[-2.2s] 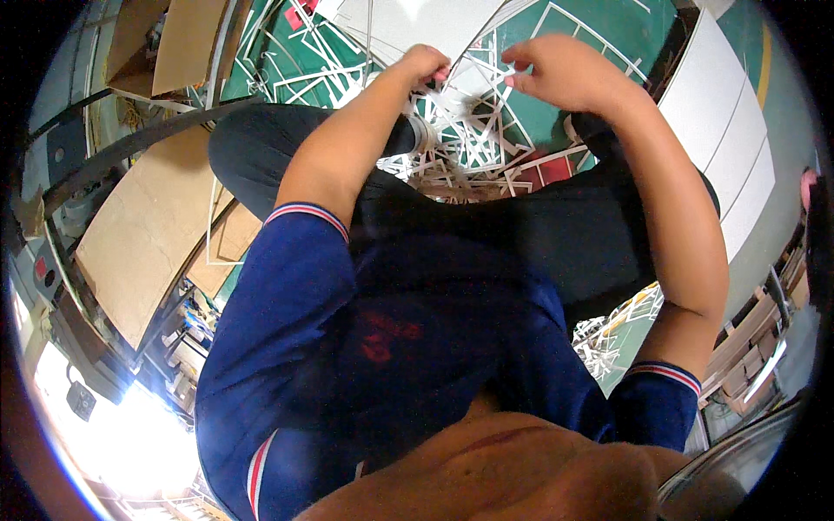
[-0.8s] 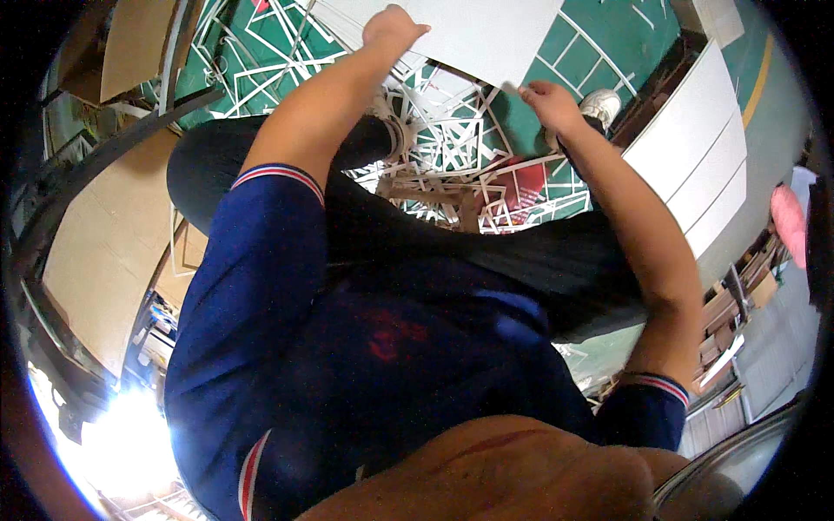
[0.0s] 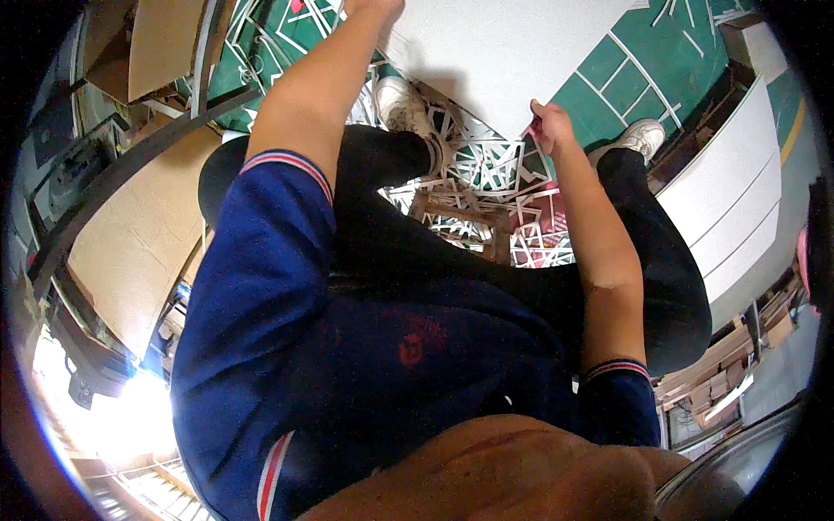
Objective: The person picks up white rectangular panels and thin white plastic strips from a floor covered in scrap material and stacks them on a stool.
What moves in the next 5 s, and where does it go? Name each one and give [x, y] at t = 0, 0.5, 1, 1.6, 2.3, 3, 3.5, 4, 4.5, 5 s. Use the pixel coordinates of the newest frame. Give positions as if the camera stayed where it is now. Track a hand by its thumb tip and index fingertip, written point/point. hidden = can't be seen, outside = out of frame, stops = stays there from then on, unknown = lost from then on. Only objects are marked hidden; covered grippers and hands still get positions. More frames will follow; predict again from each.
bunch of white cardboard panels: [495, 52] [516, 57] [516, 55] [530, 56] [507, 42] [520, 48] [538, 51] [560, 58] [523, 38] [558, 64]
left hand: outside [440, 21]/[429, 24] [419, 37]/[412, 39] [437, 42]/[441, 40] [419, 45]/[415, 28] outside outside outside outside [463, 23]/[464, 31]
right hand: [533, 100]/[539, 111] [555, 93]/[560, 104] [568, 70]/[569, 78] [596, 71]/[595, 77] [576, 61]/[582, 79] [579, 60]/[580, 76] [591, 53]/[580, 52] [583, 71]/[586, 81] [632, 97]/[602, 66] [562, 84]/[558, 81]

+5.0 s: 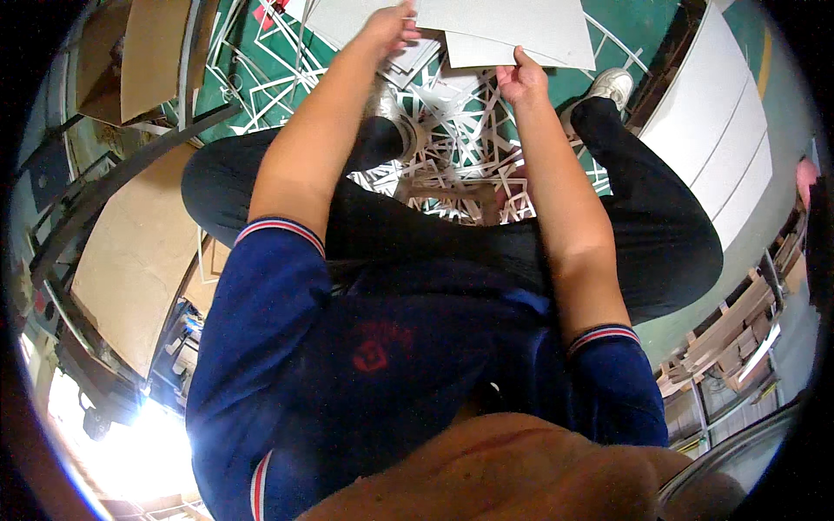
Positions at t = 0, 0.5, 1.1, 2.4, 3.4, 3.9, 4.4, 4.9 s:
bunch of white cardboard panels: [508, 29] [508, 26] [513, 27] [495, 4] [493, 41] [516, 50] [524, 59] [519, 65]
left hand: [412, 9]/[415, 17] [433, 42]/[425, 54] [331, 16]/[316, 13] [371, 40]/[376, 43] [440, 91]/[441, 94] [443, 93]/[446, 95] [377, 48]/[371, 46] [449, 46]/[450, 54]
right hand: [517, 47]/[514, 47] [516, 51]/[504, 49] [523, 59]/[512, 57] [504, 26]/[492, 28] [493, 77]/[481, 80] [531, 91]/[520, 89] [537, 88]/[533, 91] [523, 90]/[513, 95]

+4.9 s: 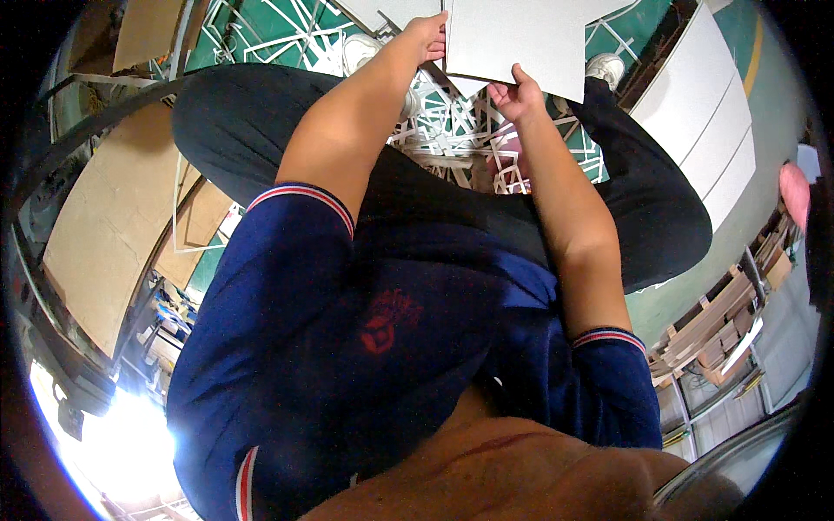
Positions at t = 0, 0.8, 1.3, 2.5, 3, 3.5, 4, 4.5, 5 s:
bunch of white cardboard panels: [515, 39] [462, 11] [474, 18] [471, 28] [515, 18] [684, 80] [688, 192] [669, 173] [707, 202]
left hand: [448, 16]/[448, 25] outside outside outside outside unknown
right hand: [517, 63]/[507, 68] [566, 74]/[547, 77] [545, 76]/[538, 83] [541, 57]/[537, 25] [634, 68]/[630, 46] [682, 239]/[686, 195] [692, 211]/[691, 196] [649, 204]/[646, 196] [695, 219]/[696, 226]

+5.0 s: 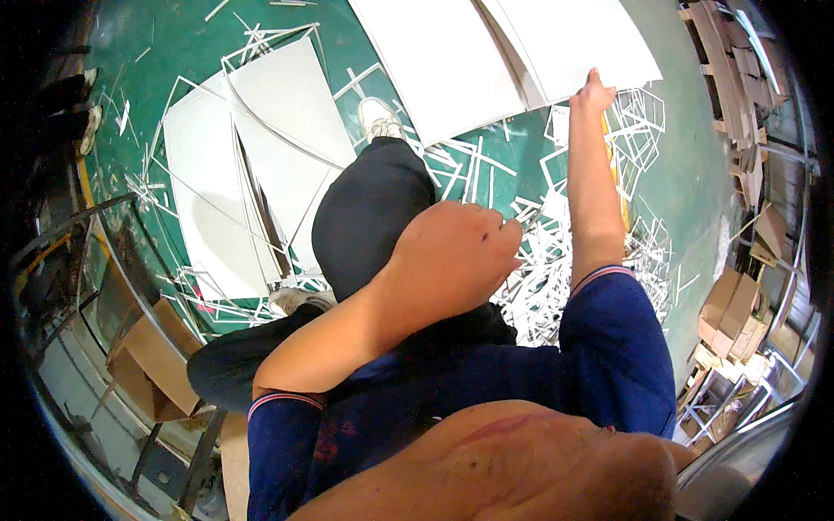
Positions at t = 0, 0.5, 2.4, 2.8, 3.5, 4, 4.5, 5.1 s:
bunch of white cardboard panels: [573, 42] [518, 52] hidden hidden hidden hidden hidden hidden
white cardboard panel: [289, 124] [289, 124] [289, 124] [289, 124] [289, 124] [289, 124] [289, 124] [294, 211]
thin white strip frame: [241, 143] [241, 143] [241, 143] [334, 155] [338, 154] [224, 282] [197, 367] [221, 402]
left hand: [505, 264]/[504, 239] [511, 266]/[507, 244] [282, 181]/[286, 187] [326, 146]/[330, 158] [324, 111]/[331, 115] [186, 253]/[197, 259] [177, 363]/[189, 366] [266, 407]/[269, 404]
right hand: [586, 71]/[597, 71] [538, 98]/[547, 95] [151, 231]/[156, 209] [190, 224]/[196, 223] [221, 99]/[222, 115] [142, 203]/[157, 201] [188, 255]/[202, 250] [257, 181]/[287, 166]

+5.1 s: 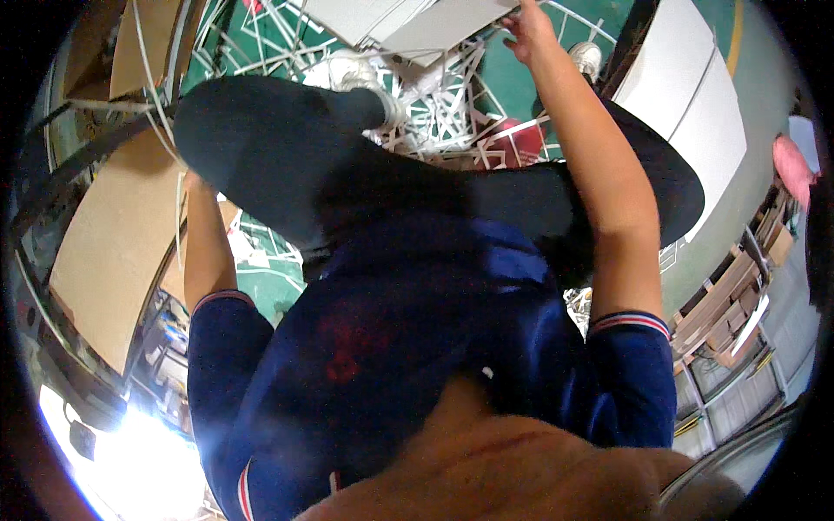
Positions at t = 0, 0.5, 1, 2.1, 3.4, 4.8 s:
white cardboard panel: [450, 26] outside [466, 47] [584, 30] [668, 91] [677, 74]
thin white strip frame: [159, 111] [147, 136] [143, 109] [187, 35] stops
left hand: [196, 156]/[202, 154] [199, 207]/[202, 208] [172, 186]/[173, 183] outside [703, 49]/[685, 6] [639, 26]/[636, 19]
right hand: outside/[520, 5] outside [644, 38]/[629, 24] [662, 170]/[655, 137] [676, 153]/[674, 144] [795, 136]/[786, 110]

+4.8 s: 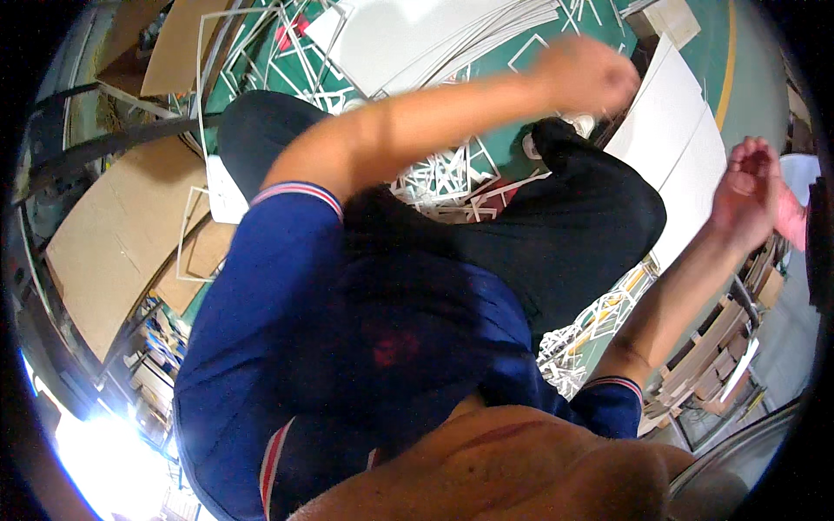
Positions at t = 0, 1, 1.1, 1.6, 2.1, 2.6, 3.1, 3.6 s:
thin white strip offcut: hidden hidden hidden [337, 53] [328, 61] [362, 91] [410, 114] [499, 137]
left hand: [618, 88]/[617, 81] [358, 20]/[335, 16] [362, 22]/[338, 18] [335, 32]/[315, 30] [326, 50]/[311, 66] [351, 72]/[354, 76] [400, 95]/[402, 100] [497, 124]/[497, 131]
right hand: [767, 170]/[758, 148] [540, 7]/[541, 30] [536, 10]/[535, 28] [528, 53]/[521, 45] [496, 79]/[485, 54] [462, 128]/[457, 89] [462, 215]/[448, 170] [456, 216]/[434, 173]

